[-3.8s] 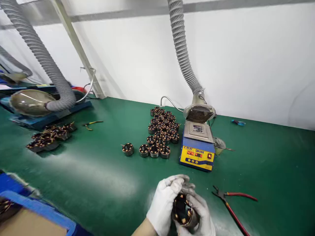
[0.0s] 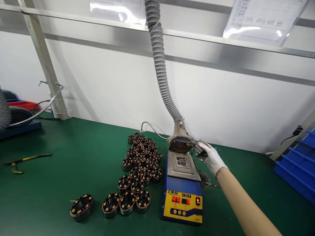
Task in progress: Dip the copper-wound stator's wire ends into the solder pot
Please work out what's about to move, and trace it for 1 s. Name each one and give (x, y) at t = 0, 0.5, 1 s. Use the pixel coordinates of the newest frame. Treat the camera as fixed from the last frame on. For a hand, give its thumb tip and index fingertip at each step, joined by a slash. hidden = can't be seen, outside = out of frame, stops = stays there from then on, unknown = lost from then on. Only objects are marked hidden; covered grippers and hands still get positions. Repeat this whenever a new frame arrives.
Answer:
copper-wound stator: (201, 153) (197, 193) (205, 214)
right hand: (198, 143)/(198, 142) (190, 193)/(195, 177) (198, 212)/(203, 195)

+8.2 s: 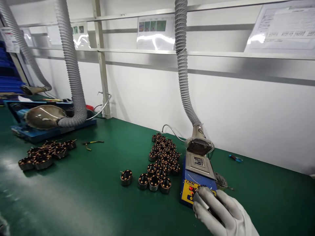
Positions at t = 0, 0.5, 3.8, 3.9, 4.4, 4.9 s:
copper-wound stator: (207, 202) outside hidden hidden hidden hidden
copper-wound stator: (127, 178) (127, 178) (143, 221) (161, 235) outside (194, 231)
right hand: (211, 209)/(196, 207) outside/(215, 216) outside/(176, 229) outside/(175, 227) (229, 235)/outside (198, 231)/(190, 225)

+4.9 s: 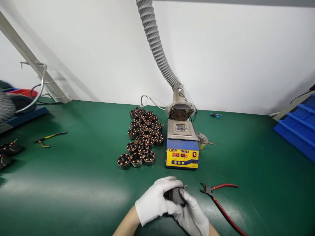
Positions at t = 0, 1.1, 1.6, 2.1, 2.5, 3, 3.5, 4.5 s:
left hand: (183, 215)/(185, 187) (170, 176)/(169, 174) (164, 171)/(164, 169) (176, 182)/(175, 180) (177, 179)/(175, 178) (175, 177)/(175, 177) (173, 182)/(170, 179) (169, 187)/(172, 183)
right hand: (181, 190)/(174, 186) (180, 185)/(167, 192) (183, 183)/(169, 188) (184, 182)/(170, 191) (179, 185)/(168, 194) (162, 205)/(171, 198) (167, 198)/(175, 183) (166, 198)/(174, 182)

